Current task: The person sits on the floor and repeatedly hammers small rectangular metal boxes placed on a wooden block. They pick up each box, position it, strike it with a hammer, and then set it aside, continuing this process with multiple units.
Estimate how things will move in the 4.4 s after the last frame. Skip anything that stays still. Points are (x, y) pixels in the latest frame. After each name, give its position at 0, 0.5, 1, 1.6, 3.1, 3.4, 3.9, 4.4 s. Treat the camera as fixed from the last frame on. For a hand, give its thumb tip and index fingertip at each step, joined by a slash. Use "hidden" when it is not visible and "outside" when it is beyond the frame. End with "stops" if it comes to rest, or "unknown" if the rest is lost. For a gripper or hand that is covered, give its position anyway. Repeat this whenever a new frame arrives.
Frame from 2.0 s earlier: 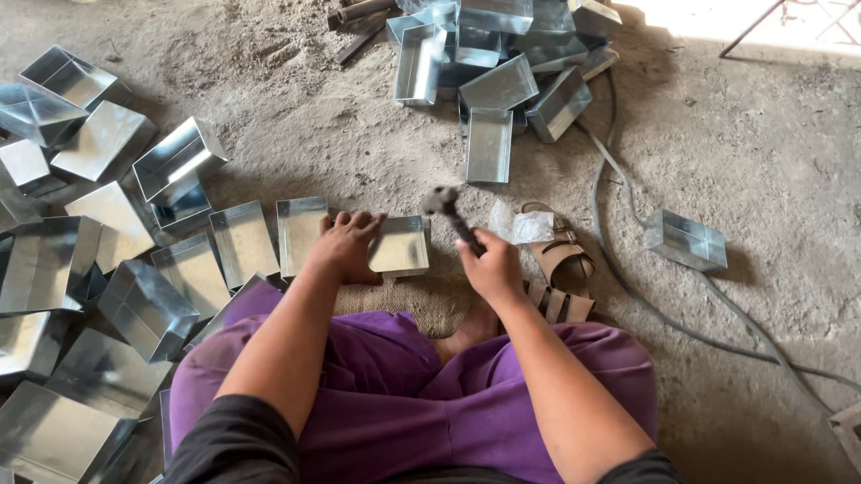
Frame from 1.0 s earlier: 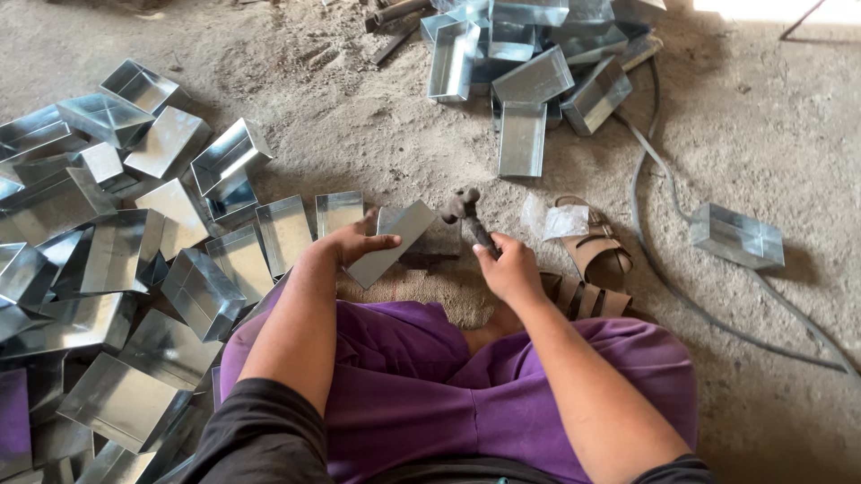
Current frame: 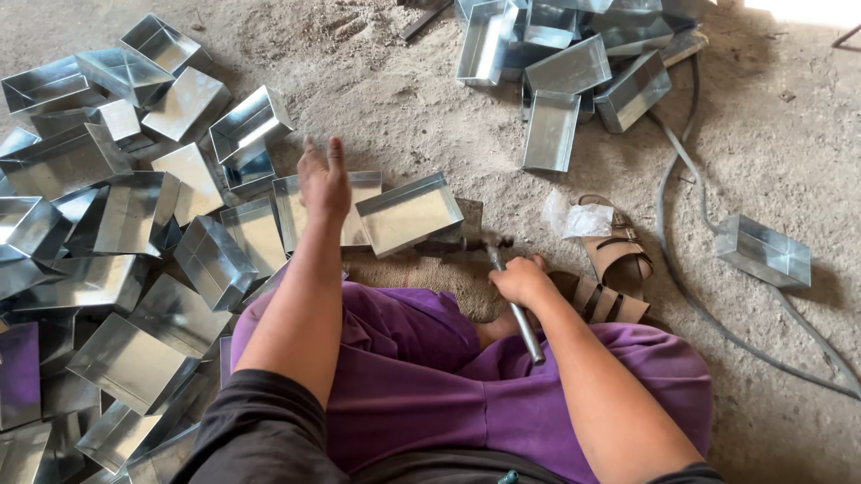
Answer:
ball-peen hammer: (503, 276) (496, 319) (494, 318) (527, 309) (647, 195) (495, 208) (819, 235) (482, 169)
rectangular sheet-metal box: (272, 285) (272, 285) (272, 285) (272, 285) (419, 202) (425, 200) (439, 200) (435, 208)
left hand: (339, 141)/(308, 136) (433, 248)/(431, 174) (553, 103)/(556, 56) (310, 210)/(284, 201) (422, 196)/(429, 187) (421, 195)/(430, 187) (431, 200)/(431, 179) (438, 200)/(437, 175)
right hand: (496, 282)/(504, 289) (478, 309)/(491, 303) (476, 296)/(495, 300) (505, 286)/(514, 279) (605, 208)/(624, 193) (506, 216)/(513, 181) (818, 209)/(786, 208) (494, 199)/(498, 169)

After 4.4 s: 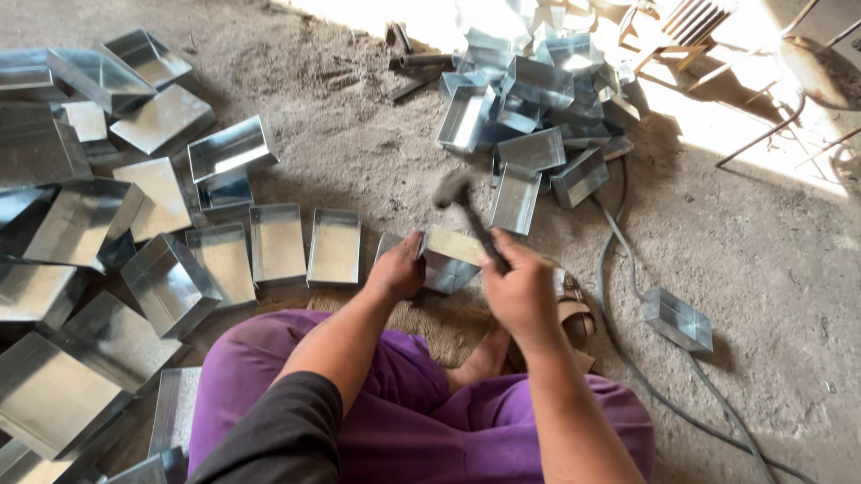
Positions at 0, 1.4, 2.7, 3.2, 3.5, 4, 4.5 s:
ball-peen hammer: (479, 231) (529, 291) (525, 276) (516, 274) (509, 277) (511, 277) (518, 287)
rectangular sheet-metal box: (449, 259) (419, 270) (416, 263) (420, 260) (410, 273) (406, 253) (432, 244)
left hand: (419, 254)/(420, 231) (410, 314)/(411, 236) (404, 298)/(389, 224) (418, 272)/(401, 224) (378, 275)/(363, 217) (379, 238)/(371, 243) (394, 234)/(396, 221)
right hand: (487, 259)/(492, 233) (518, 300)/(518, 293) (513, 284)/(514, 286) (510, 289)/(513, 278) (505, 290)/(511, 277) (505, 293)/(512, 278) (517, 299)/(527, 281)

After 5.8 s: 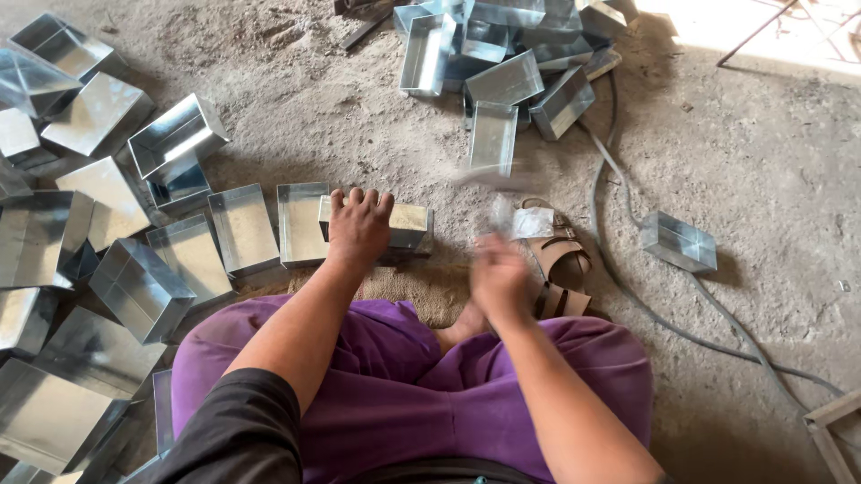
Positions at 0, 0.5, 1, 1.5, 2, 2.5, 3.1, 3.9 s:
ball-peen hammer: (498, 222) (590, 182) (432, 190) (529, 229) (500, 231) (698, 247) (481, 230) (459, 247)
rectangular sheet-metal box: (378, 223) (418, 220) (416, 215) (402, 226) (384, 221) (360, 241) (368, 246) (376, 226)
left hand: (375, 212)/(381, 202) (389, 213)/(390, 195) (391, 211)/(386, 195) (380, 213)/(383, 197) (398, 255)/(373, 188) (364, 237)/(333, 203) (374, 259)/(353, 193) (376, 264)/(373, 189)
right hand: (470, 244)/(473, 236) (575, 216)/(563, 219) (439, 204)/(445, 187) (518, 243)/(517, 238) (493, 250)/(500, 233) (640, 267)/(642, 252) (478, 247)/(481, 230) (463, 263)/(466, 253)

